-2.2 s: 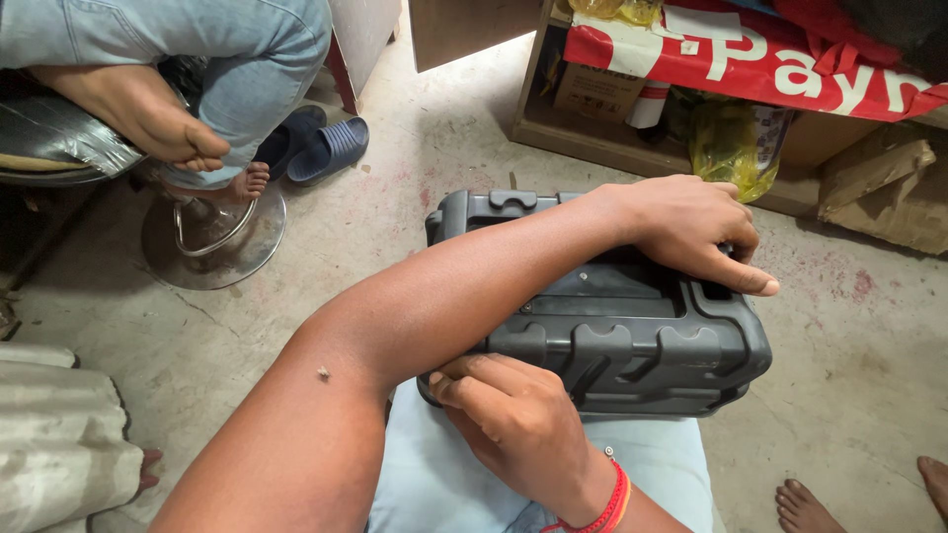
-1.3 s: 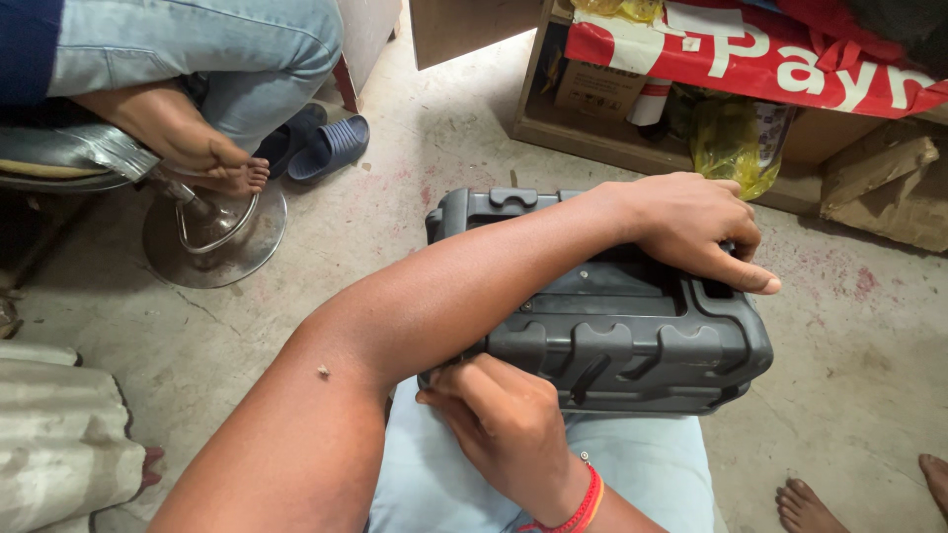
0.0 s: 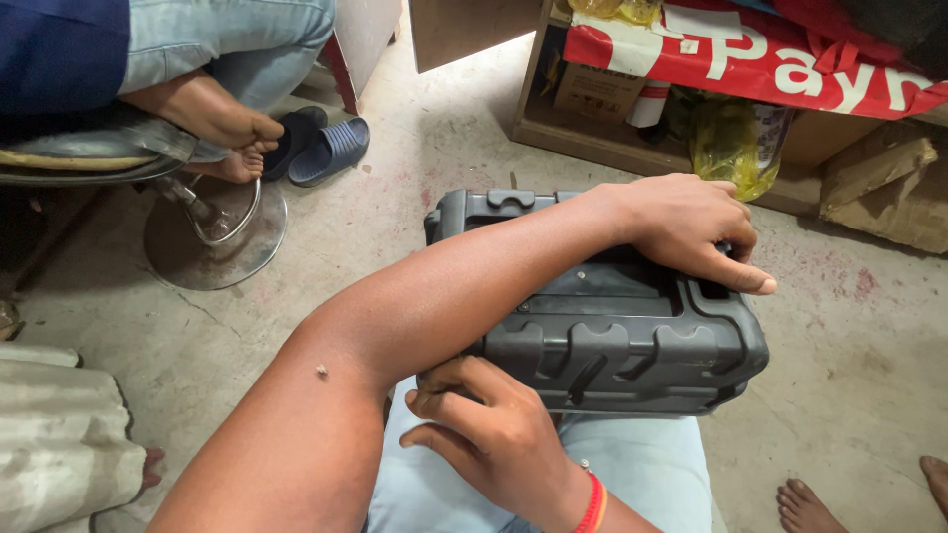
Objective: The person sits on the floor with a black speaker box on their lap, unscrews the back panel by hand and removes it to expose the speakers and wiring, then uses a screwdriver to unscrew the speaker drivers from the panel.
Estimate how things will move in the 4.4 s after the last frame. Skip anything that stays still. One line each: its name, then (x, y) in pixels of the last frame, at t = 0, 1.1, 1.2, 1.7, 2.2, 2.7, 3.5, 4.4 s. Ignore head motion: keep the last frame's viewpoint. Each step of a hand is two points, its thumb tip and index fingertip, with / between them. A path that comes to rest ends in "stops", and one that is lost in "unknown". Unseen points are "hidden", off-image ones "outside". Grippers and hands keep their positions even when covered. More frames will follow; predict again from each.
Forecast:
black plastic speaker box: (595, 303) (588, 314) (582, 312) (569, 306) (556, 300) (555, 298) (547, 294) (565, 298)
left hand: (766, 296)/(713, 272) (755, 306)/(702, 283) (748, 307)/(700, 281) (724, 300)/(679, 279) (698, 290)/(662, 272) (698, 289)/(662, 271) (683, 284)/(651, 265) (712, 291)/(671, 272)
right hand: (414, 438)/(422, 407) (455, 426)/(417, 403) (446, 424)/(415, 406) (438, 401)/(413, 388) (414, 383)/(396, 368) (418, 379)/(398, 365) (415, 375)/(387, 360) (421, 381)/(411, 372)

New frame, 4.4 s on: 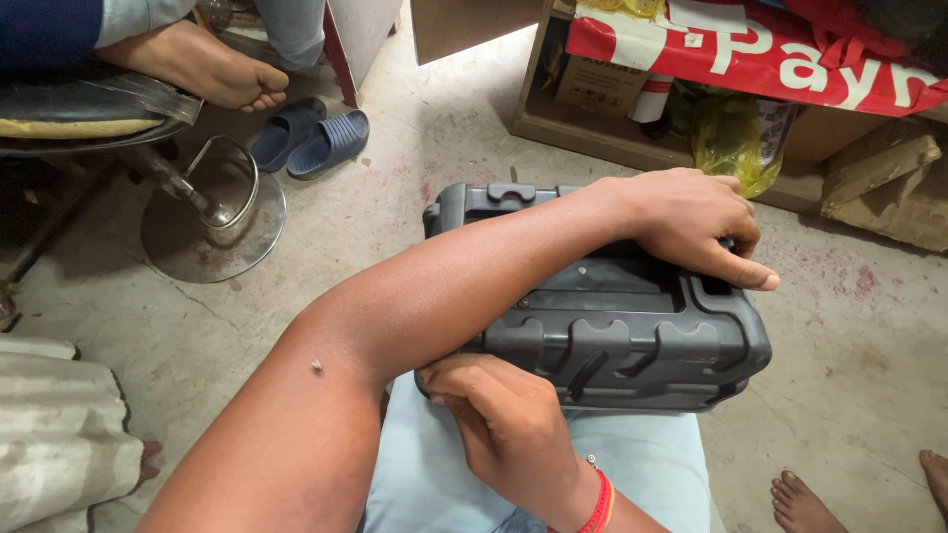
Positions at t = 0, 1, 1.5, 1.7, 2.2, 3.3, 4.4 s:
black plastic speaker box: (595, 298) (591, 300) (565, 304) (542, 311) (524, 309) (536, 286) (480, 253)
left hand: (769, 292)/(713, 269) (766, 294)/(719, 269) (753, 267)/(784, 187) (707, 210)/(716, 118) (330, 180)/(358, 214) (502, 182)/(496, 212) (572, 145)/(518, 167)
right hand: (446, 393)/(436, 385) (588, 412)/(568, 382) (723, 286)/(695, 287) (703, 305)/(671, 307) (682, 316)/(696, 277) (689, 309)/(685, 359) (512, 433)/(460, 417)

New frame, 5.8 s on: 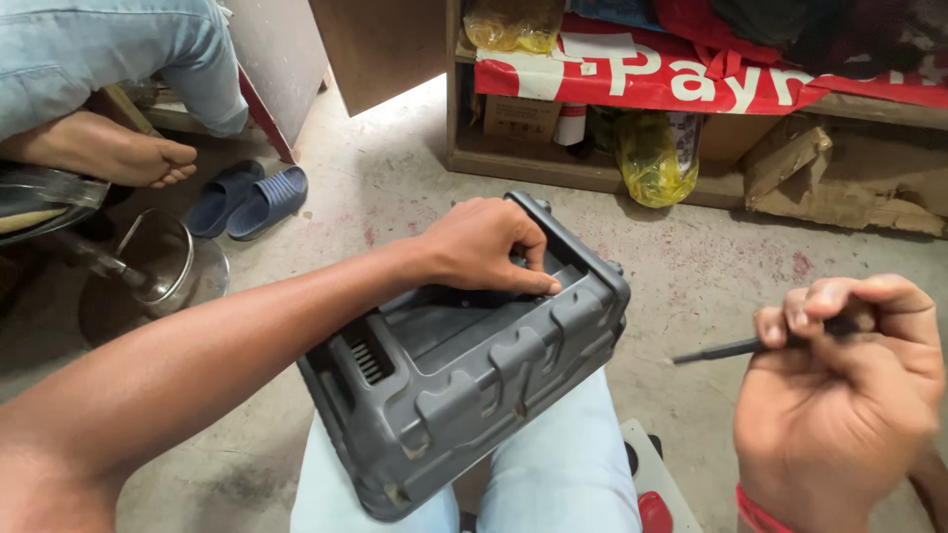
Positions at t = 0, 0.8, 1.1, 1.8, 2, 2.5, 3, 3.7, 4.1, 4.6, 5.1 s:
black plastic speaker box: (464, 348) (454, 367) (454, 368) (450, 366) (449, 367) (450, 366) (451, 366) (451, 367) (452, 367) (460, 370) (472, 372)
small black screwdriver: (767, 342) (673, 360) (658, 361) (651, 359) (648, 357) (648, 354) (652, 353) (645, 354) (641, 350) (651, 356) (663, 358)
left hand: (550, 291)/(519, 275) (543, 310)/(515, 298) (538, 333)/(509, 305) (527, 344)/(505, 305) (527, 346)/(504, 305) (531, 347)/(505, 304) (533, 347)/(506, 306) (532, 346)/(506, 305) (533, 350)/(506, 306) (549, 355)/(518, 313) (564, 354)/(533, 310)
right hand: (818, 339)/(843, 318) (681, 351)/(712, 345) (653, 355)/(682, 350) (646, 362)/(668, 347) (639, 361)/(658, 344) (639, 357)/(658, 340) (637, 353)/(667, 341) (639, 356)/(652, 338) (619, 352)/(646, 337) (648, 353)/(654, 332) (662, 355)/(676, 342)

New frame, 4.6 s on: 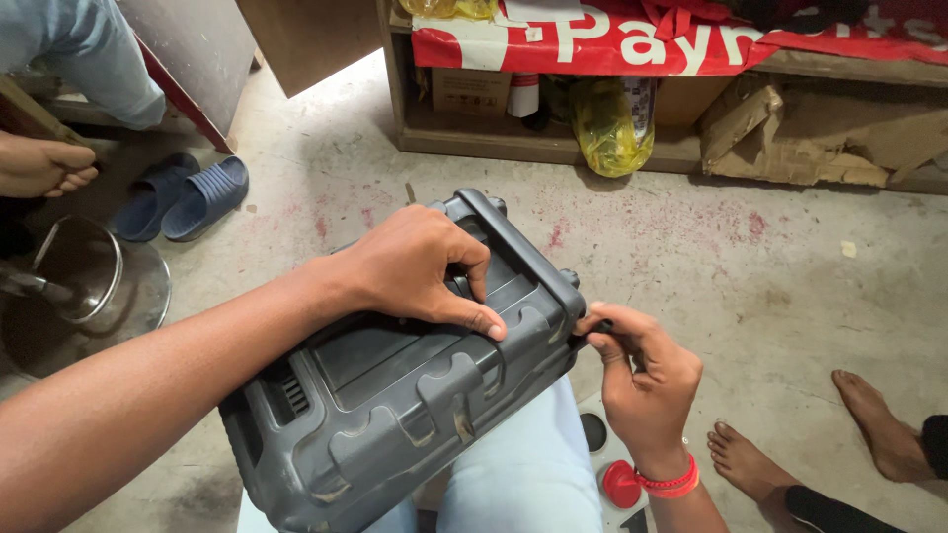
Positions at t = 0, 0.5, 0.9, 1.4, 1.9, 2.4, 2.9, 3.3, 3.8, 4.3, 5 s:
black plastic speaker box: (403, 363) (416, 363) (423, 362) (426, 362) (426, 359) stops
small black screwdriver: (595, 330) (607, 332) (611, 329) (615, 324) (608, 322) (617, 327) (611, 320) (611, 317) (604, 319) (611, 316) (611, 314)
left hand: (492, 340)/(461, 299) (507, 337)/(476, 294) (514, 334)/(480, 292) (518, 333)/(483, 290) (514, 330)/(482, 289) (510, 328)/(477, 290) (510, 325)/(480, 287) stops
right hand: (593, 327)/(597, 307) (607, 328)/(618, 315) (592, 342)/(628, 323) (603, 324)/(621, 315) (593, 331)/(627, 320) (596, 327)/(626, 322) (600, 316)/(617, 300) (598, 318)/(622, 314) (615, 309)/(618, 299) (618, 310)/(631, 298) (613, 317)/(626, 288)

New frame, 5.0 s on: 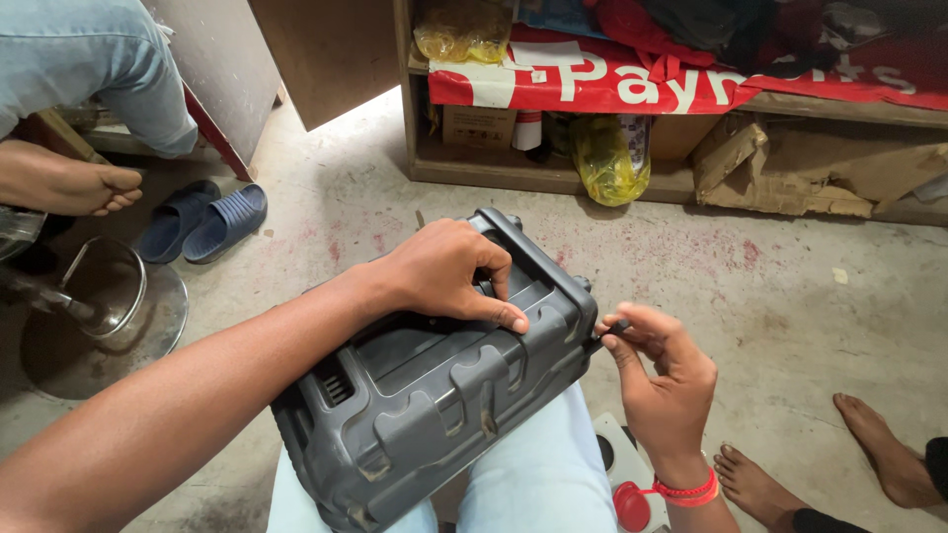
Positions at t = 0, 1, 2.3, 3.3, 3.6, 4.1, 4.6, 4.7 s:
small black screwdriver: (609, 332) (570, 417) (520, 418) (509, 409) (514, 406) (505, 413) (511, 427) (518, 419)
right hand: (611, 335)/(622, 307) (563, 424)/(603, 401) (497, 426)/(539, 413) (500, 417)/(523, 407) (512, 413)/(525, 405) (515, 421)/(518, 413) (493, 445)/(528, 424) (501, 427)/(533, 420)

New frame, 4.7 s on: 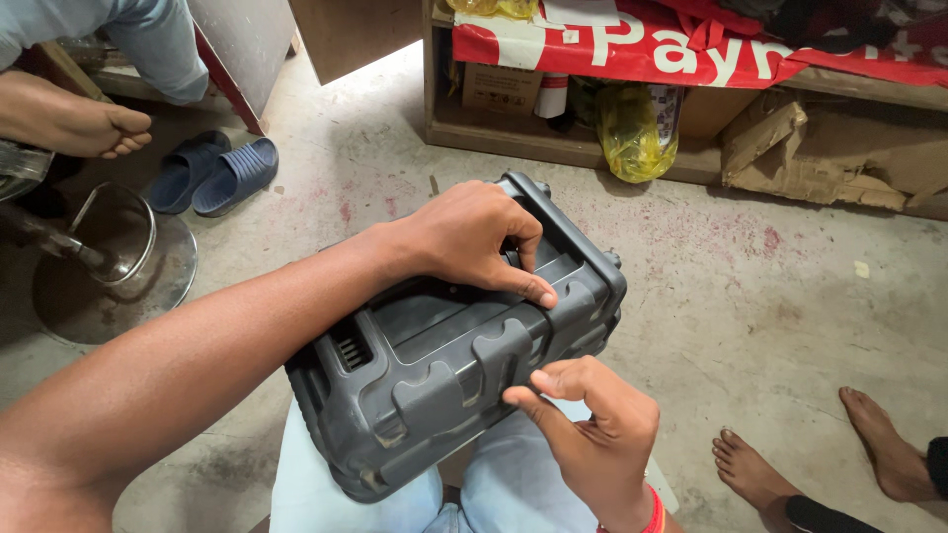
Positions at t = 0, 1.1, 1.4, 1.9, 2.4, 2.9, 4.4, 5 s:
right hand: (512, 395)/(545, 390) (514, 394)/(528, 380) (525, 394)/(520, 386) (522, 396)/(535, 377) (516, 416)/(535, 398) (526, 390)/(532, 380) (526, 390)/(537, 377) (521, 400)/(532, 387)

